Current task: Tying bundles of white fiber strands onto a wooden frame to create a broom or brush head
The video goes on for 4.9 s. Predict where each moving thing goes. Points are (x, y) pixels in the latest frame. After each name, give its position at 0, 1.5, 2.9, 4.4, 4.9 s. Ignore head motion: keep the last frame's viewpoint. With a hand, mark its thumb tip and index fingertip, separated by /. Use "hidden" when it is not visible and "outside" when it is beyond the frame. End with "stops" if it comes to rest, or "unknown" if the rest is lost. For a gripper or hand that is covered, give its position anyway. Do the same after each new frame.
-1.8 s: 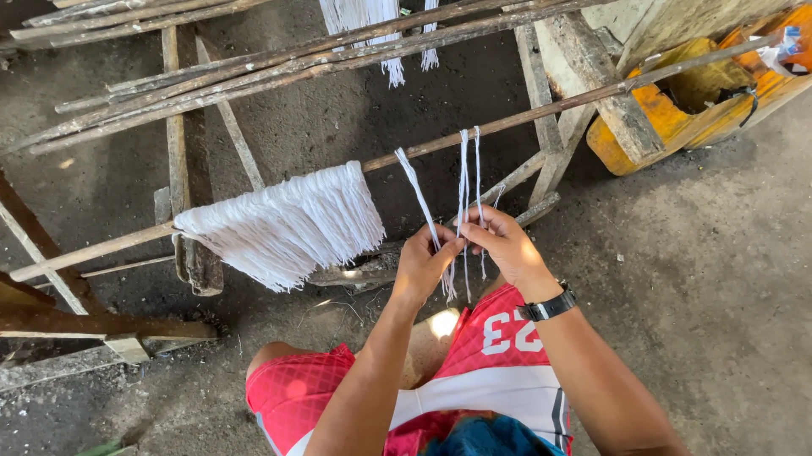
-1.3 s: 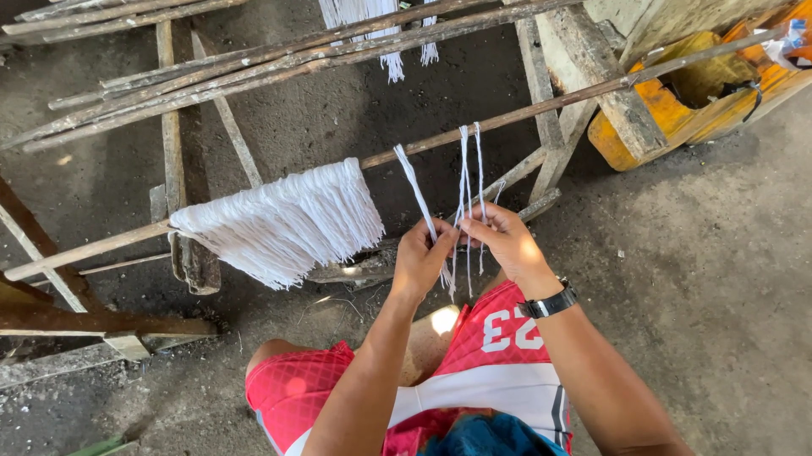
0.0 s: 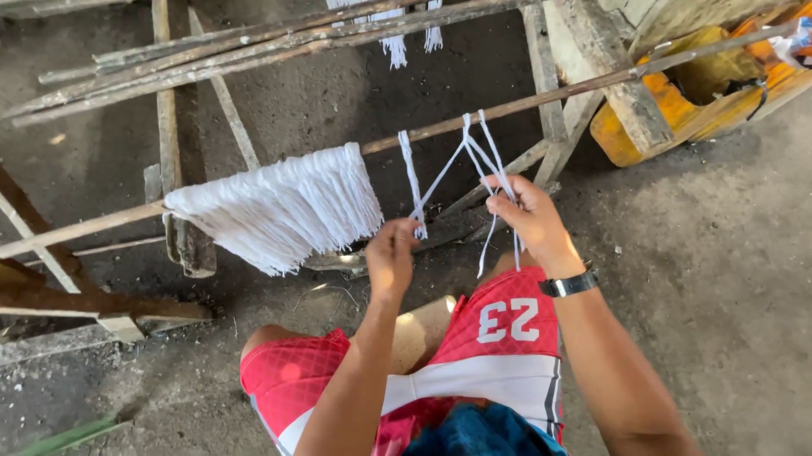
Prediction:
white string bundle: (414, 185) (417, 199) (420, 202) (456, 184) (452, 184)
white string bundle: (488, 171) (480, 189) (463, 154) stops
left hand: (408, 229)/(420, 231) (418, 189)/(423, 182) (414, 198)/(423, 199) (437, 227)/(442, 233) (424, 294)/(425, 295)
right hand: (486, 200)/(484, 182) (474, 216)/(475, 201) (419, 186)/(419, 182) (454, 223)/(448, 210) (444, 216)/(443, 215)

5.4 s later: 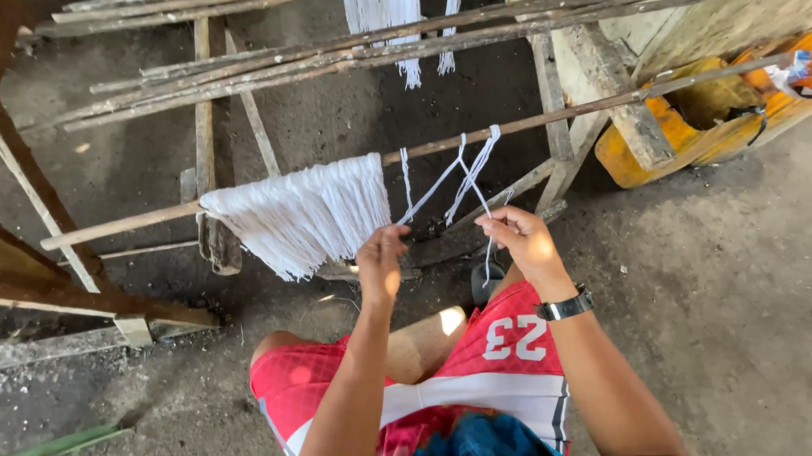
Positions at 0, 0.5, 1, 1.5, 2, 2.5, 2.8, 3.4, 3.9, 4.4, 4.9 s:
white string bundle: (459, 171) (464, 180) (463, 189) (416, 180) (435, 199) (421, 221) (427, 223) (429, 219) (433, 218) (434, 200) (433, 208)
left hand: (397, 235)/(411, 241) (443, 198)/(456, 197) (456, 265)/(471, 270) (416, 205)/(428, 213) (464, 259)/(466, 270) (412, 243)/(409, 240) (429, 250)/(427, 253) (422, 257)/(425, 264) (433, 259)/(436, 260) (378, 248)/(389, 251) (415, 234)/(421, 234)
right hand: (482, 228)/(480, 224) (455, 232)/(455, 223) (459, 226)/(449, 231) (516, 186)/(505, 181) (439, 211)/(440, 182) (424, 219)/(418, 212) (422, 236)/(420, 226) (435, 235)/(431, 234) (431, 237)/(428, 240) (455, 225)/(453, 230) (432, 244)/(432, 243)

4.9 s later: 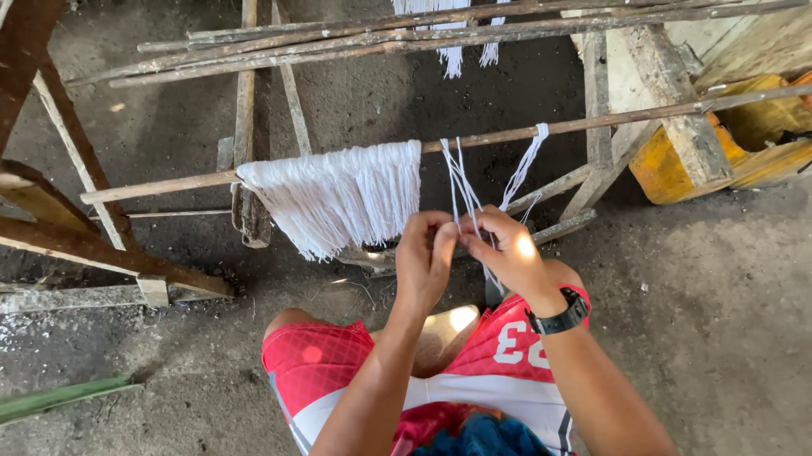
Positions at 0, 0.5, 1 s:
left hand: (444, 226)/(449, 226) (436, 231)/(441, 232) (446, 205)/(453, 207)
right hand: (460, 238)/(460, 236) (486, 216)/(482, 213) (485, 218)/(479, 222)

